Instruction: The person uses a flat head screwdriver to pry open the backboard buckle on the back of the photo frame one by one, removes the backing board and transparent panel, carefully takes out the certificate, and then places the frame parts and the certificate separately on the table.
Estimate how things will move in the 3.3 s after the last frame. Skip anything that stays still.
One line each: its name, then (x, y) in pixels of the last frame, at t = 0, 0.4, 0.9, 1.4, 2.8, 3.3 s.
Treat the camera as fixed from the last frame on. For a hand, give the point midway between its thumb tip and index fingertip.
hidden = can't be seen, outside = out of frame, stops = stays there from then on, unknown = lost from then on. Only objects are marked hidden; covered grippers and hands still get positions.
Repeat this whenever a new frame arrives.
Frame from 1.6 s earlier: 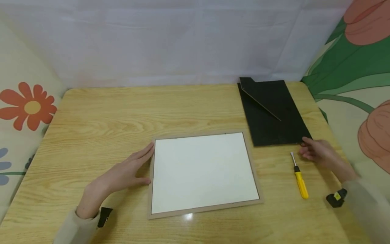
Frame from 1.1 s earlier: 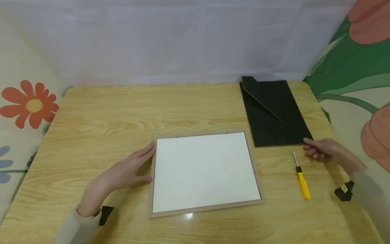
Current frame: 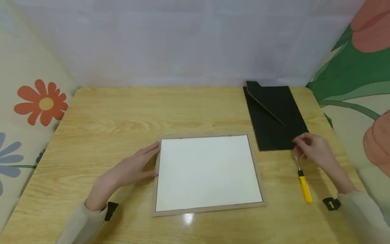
white certificate with pink border: (207, 172) (207, 172) (207, 172) (208, 170) (216, 167) (192, 143)
left hand: (148, 158) (148, 159) (147, 170) stops
right hand: (278, 141) (206, 163) (156, 184) (150, 189) (163, 161) (184, 124)

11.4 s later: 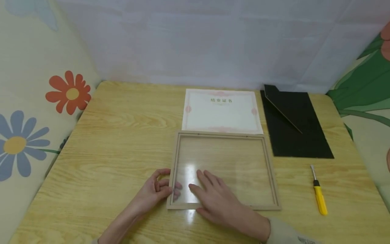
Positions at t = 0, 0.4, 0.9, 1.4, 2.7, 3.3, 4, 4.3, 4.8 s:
left hand: (161, 179) (160, 178) (161, 178) (161, 180) (161, 175) (163, 155) (165, 158) (165, 158) unknown
right hand: (181, 196) (174, 193) (175, 194) (176, 195) (175, 197) (177, 199) (254, 189) (252, 194) (259, 194)

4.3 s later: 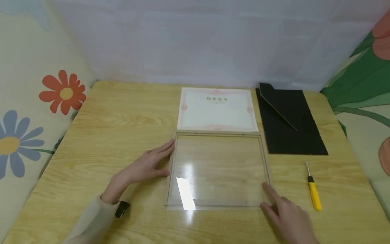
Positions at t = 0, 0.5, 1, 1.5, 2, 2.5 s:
transparent panel: (219, 170) (220, 170) (220, 169) (220, 169) (225, 164) (219, 123)
right hand: (248, 192) (255, 192) (257, 183) (256, 179) (260, 171) (251, 140)

